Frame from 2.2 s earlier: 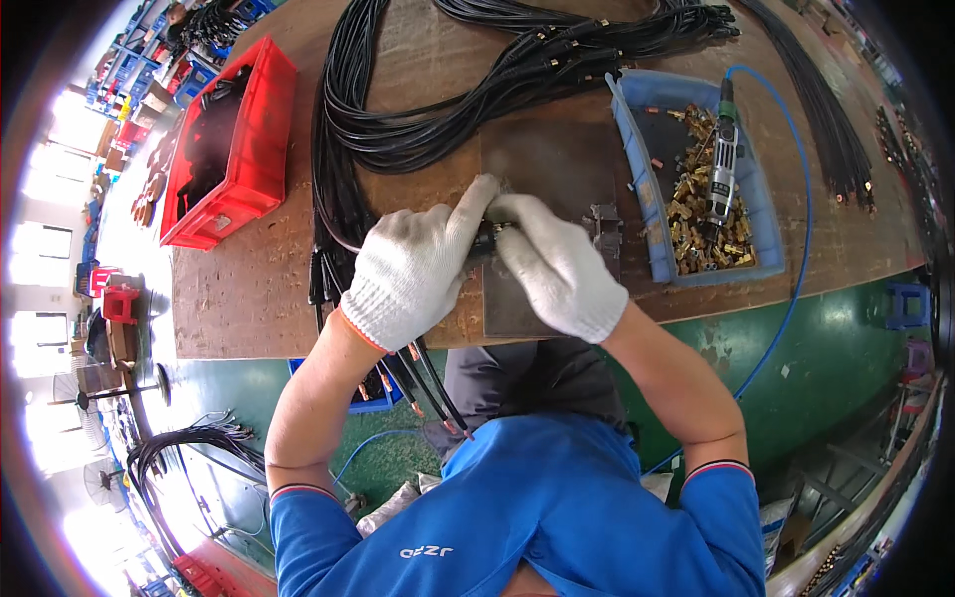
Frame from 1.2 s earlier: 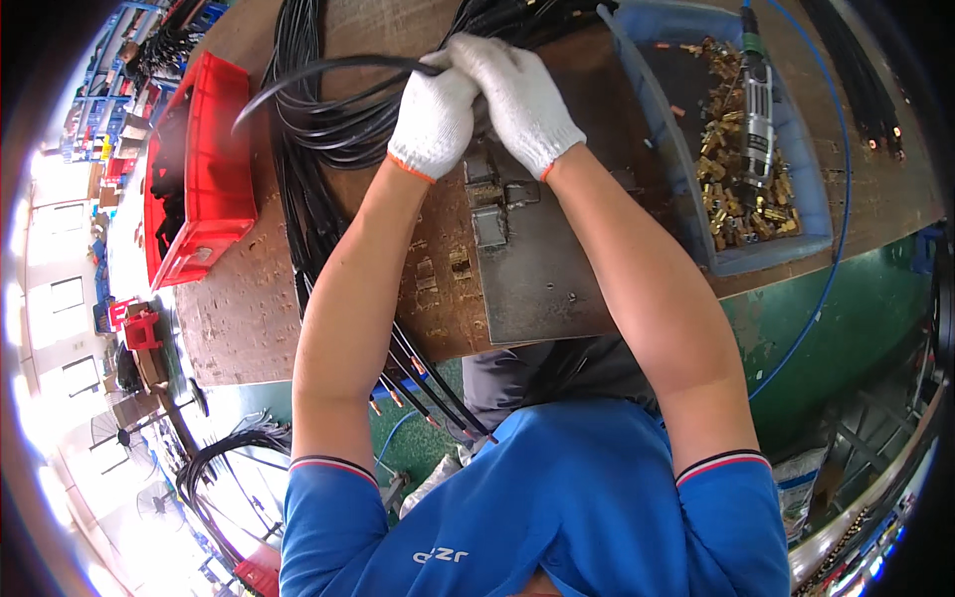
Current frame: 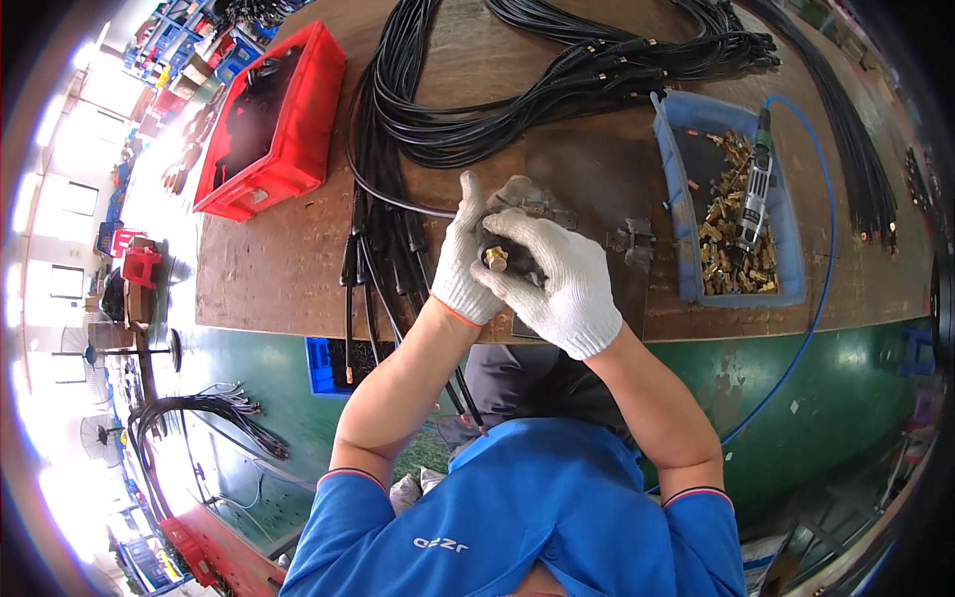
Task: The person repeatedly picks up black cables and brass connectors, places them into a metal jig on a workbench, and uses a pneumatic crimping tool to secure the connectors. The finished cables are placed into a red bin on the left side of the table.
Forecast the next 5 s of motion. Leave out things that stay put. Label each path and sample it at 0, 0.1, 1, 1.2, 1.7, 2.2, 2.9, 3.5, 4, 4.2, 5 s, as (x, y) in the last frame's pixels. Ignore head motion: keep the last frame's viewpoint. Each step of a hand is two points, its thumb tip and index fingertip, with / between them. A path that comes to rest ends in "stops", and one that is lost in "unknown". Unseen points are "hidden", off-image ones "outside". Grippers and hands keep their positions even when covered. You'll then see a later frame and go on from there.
black cable with sleeve: hidden hidden (445, 341) (441, 305) (466, 270) (386, 248) (390, 245) stops
brass connector: hidden hidden hidden hidden hidden hidden hidden (586, 212) (556, 207) (554, 208) (543, 225)
left hand: (457, 172)/(526, 180) (460, 176)/(530, 182) (378, 318)/(390, 302) (410, 290)/(430, 274) (419, 270)/(438, 251) (488, 260)/(502, 242) (498, 260)/(524, 232) (490, 243)/(520, 210) (495, 236)/(523, 195) (496, 238)/(528, 197) (509, 240)/(520, 219)
right hand: (484, 272)/(493, 223) (483, 270)/(491, 224) (456, 331)/(453, 321) (454, 329)/(466, 301) (526, 290)/(533, 281) (677, 192)/(678, 183) (711, 220)/(701, 190) (610, 198)/(598, 185) (581, 201)/(564, 191) (580, 205)/(564, 193) (556, 231)/(546, 219)

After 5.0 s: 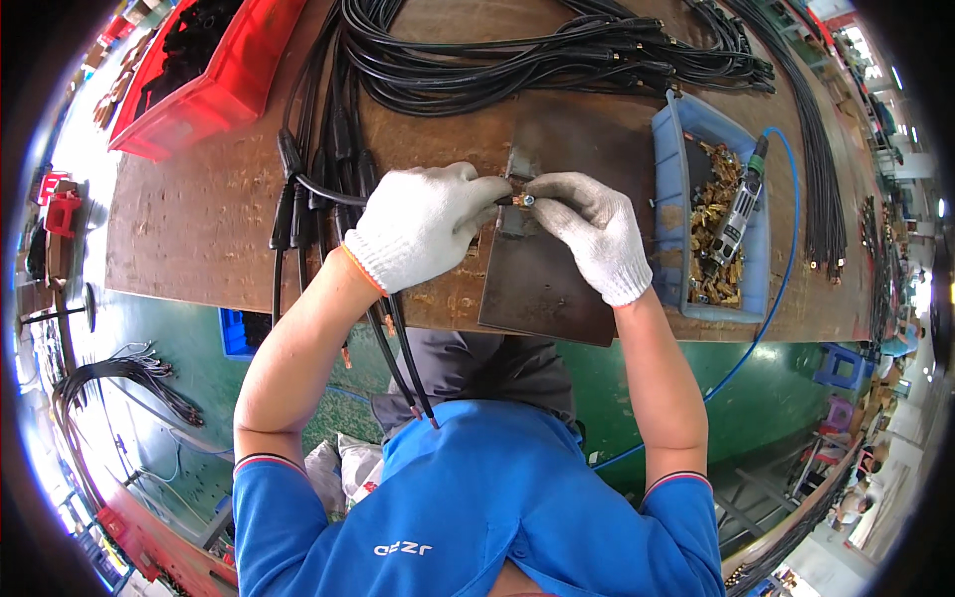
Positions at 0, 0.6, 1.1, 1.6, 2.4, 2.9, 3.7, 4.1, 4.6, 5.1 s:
pneumatic screwdriver: (742, 206) (742, 206) (742, 206) (742, 206) (738, 208) (773, 218) (628, 122) (585, 105) (585, 122) (590, 119)
black cable with sleeve: (343, 199) (341, 189) (346, 175) (350, 173) stops
left hand: (483, 212)/(499, 189) (477, 192)/(493, 175) (473, 190)/(504, 169) (475, 191)/(505, 169) (485, 188)/(503, 171) (491, 186)/(503, 172) (487, 187)/(501, 171) stops
right hand: (538, 209)/(528, 194) (530, 192)/(528, 178) (527, 182)/(532, 173) (529, 185)/(531, 173) (729, 186)/(739, 178) (771, 204)/(772, 197) (616, 104)/(621, 72) (519, 153)/(522, 96) (611, 90)/(548, 100) (527, 127)/(539, 107)

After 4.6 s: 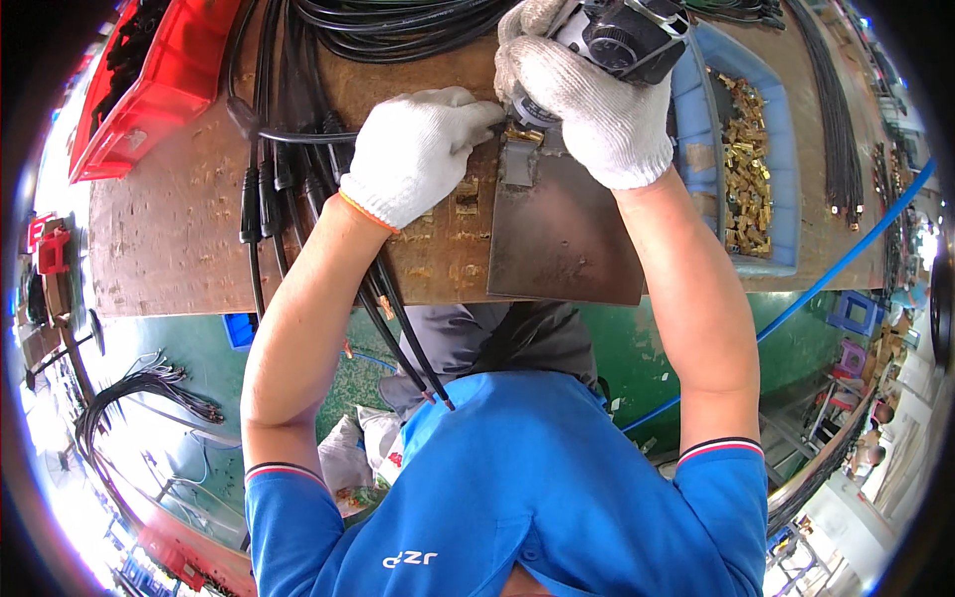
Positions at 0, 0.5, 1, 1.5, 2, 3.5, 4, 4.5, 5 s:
pneumatic screwdriver: (597, 45) (609, 39) (826, 92) (752, 140) (777, 148) stops
black cable with sleeve: (321, 137) (319, 136) (290, 148) (303, 163) (310, 157) (397, 165) (409, 196) (440, 197) (299, 155)
brass connector: (524, 134) (523, 132) (504, 114) (539, 165) (535, 150) (549, 174) (509, 211) (510, 203) (527, 154)
left hand: (466, 131)/(497, 114) (474, 129)/(495, 114) (458, 127)/(472, 99) (491, 179)/(492, 162) (498, 170)/(506, 140) (438, 208)/(426, 109) (439, 226)/(425, 162) (466, 230)/(460, 158) (458, 176)/(523, 59)
right hand: (627, 6)/(547, 21) (523, 54)/(536, 28) (853, 57)/(836, 48) (748, 113)/(775, 115) (554, 150)/(535, 135) (554, 201)/(566, 157) (522, 239)/(524, 197) (528, 217)/(535, 193) (495, 177)/(503, 131)

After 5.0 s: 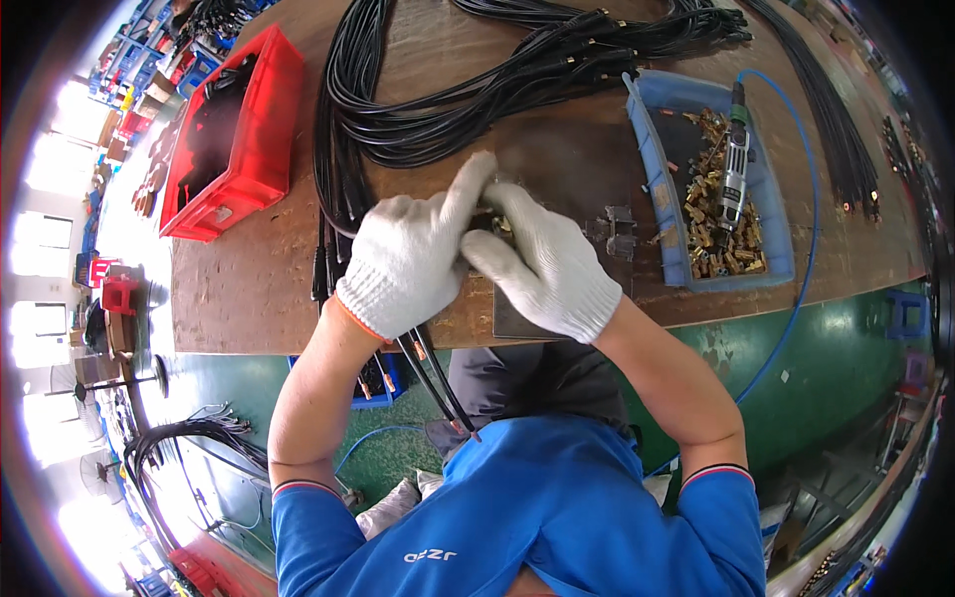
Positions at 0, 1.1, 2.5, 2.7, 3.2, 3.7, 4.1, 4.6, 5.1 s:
black cable with sleeve: (351, 234) (444, 53) (419, 143) hidden hidden hidden hidden hidden hidden
black cable with sleeve: hidden hidden hidden (423, 340) (423, 340) (451, 326) (436, 295) (348, 297) (359, 289)
brass connector: (500, 224) hidden (561, 100) hidden hidden hidden hidden hidden hidden
left hand: (461, 246)/(482, 158) (524, 110)/(537, 114) (385, 177)/(487, 172) (401, 227)/(407, 205) (365, 281)/(358, 264) (441, 331)/(455, 301) (382, 306)/(393, 284) (467, 292)/(470, 272) (490, 275)/(506, 241)
right hand: (473, 242)/(481, 210) (526, 84)/(504, 94) (525, 137)/(529, 112) (545, 127)/(530, 109) (435, 384)/(470, 373) (465, 352)/(480, 334) (512, 302)/(532, 289) (569, 265)/(572, 261) (697, 204)/(694, 198)

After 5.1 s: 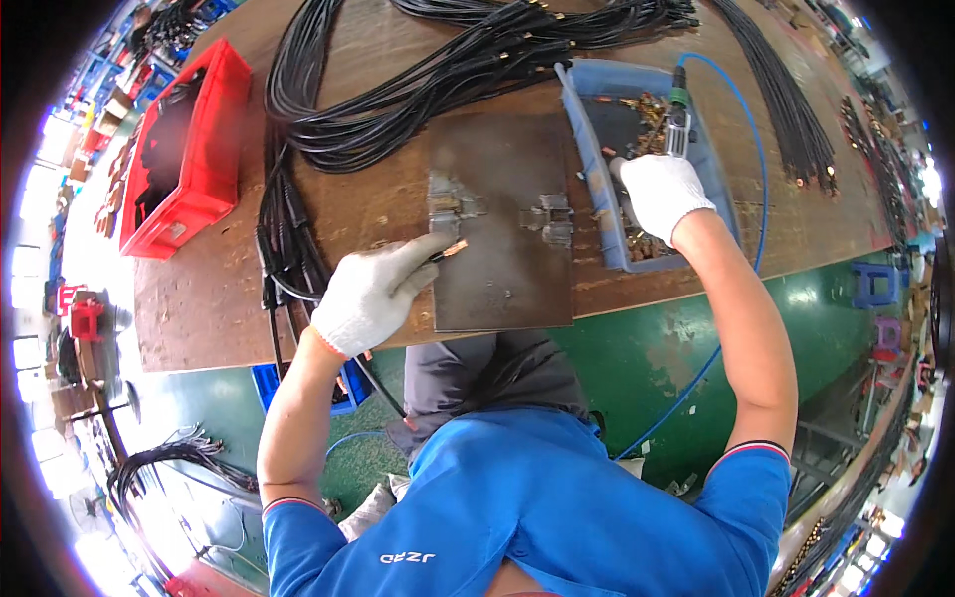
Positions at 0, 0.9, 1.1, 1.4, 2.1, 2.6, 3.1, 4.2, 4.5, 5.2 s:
pneumatic screwdriver: (677, 134) (677, 134) (677, 134) (677, 134) (677, 134) (677, 134) (677, 134) (677, 134) (694, 138) (696, 119)
black cable with sleeve: (303, 296) (297, 294) (297, 294) (299, 292) (304, 292) (300, 284) (302, 274) stops
brass connector: hidden (483, 214) (477, 217) (481, 219) (464, 237) (454, 219) (447, 204) (457, 205) stops
left hand: (428, 272)/(442, 238) (417, 267)/(443, 216) (418, 263)/(442, 212) (419, 263)/(447, 212) (433, 262)/(441, 232) (428, 235)/(434, 213) (423, 216)/(427, 201) (430, 212)/(436, 197) stops
right hand: (638, 188)/(635, 182) (507, 205)/(484, 202) (501, 209)/(478, 204) (502, 211)/(480, 205) (479, 231)/(469, 222) (467, 218)/(465, 214) (464, 205)/(463, 194) (478, 183)/(487, 170) (684, 167)/(717, 136) (734, 72)/(693, 55)

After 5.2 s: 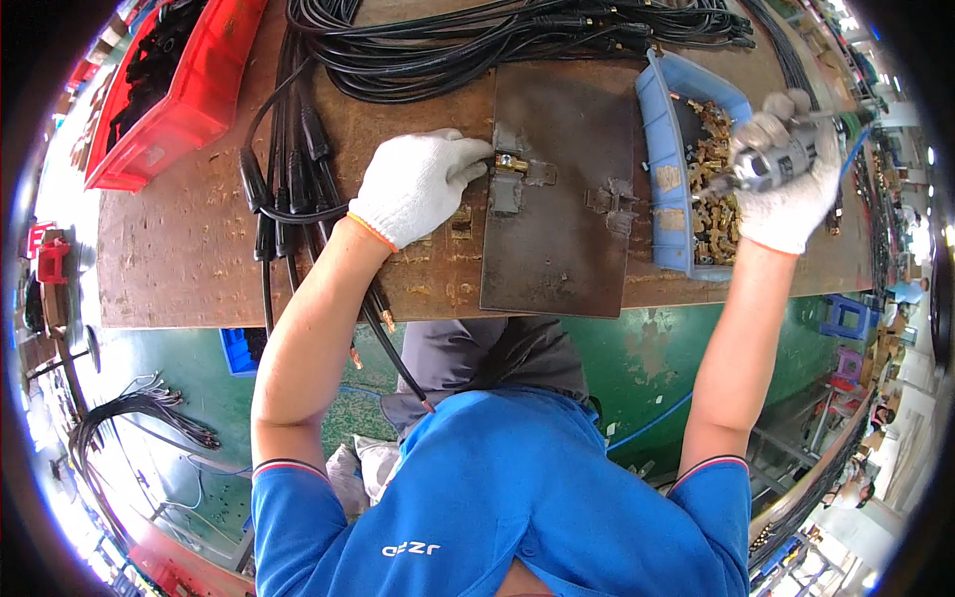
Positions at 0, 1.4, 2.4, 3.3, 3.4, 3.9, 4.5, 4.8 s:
pneumatic screwdriver: (783, 157) (570, 72) (561, 85) (742, 163) (726, 155) (749, 165) stops
black cable with sleeve: (310, 216) (309, 218) (309, 217) (312, 226) (305, 233) (317, 233) (484, 198) (422, 195)
brass connector: (510, 163) (512, 165) (512, 165) (535, 197) (530, 192) (536, 188) (569, 190) (584, 166)
left hand: (478, 167)/(484, 150) (476, 169)/(486, 153) (470, 166)/(487, 149) (493, 202)/(497, 179) (494, 204)/(492, 182) (507, 211)/(506, 181) (424, 180)/(438, 132) (249, 199)/(268, 144)
right hand: (829, 134)/(801, 103) (512, 77)/(524, 27) (532, 68)/(510, 44) (724, 132)/(738, 136) (713, 140)/(734, 137) (542, 197)/(526, 178) (589, 183)/(558, 175) (603, 156)/(573, 151)

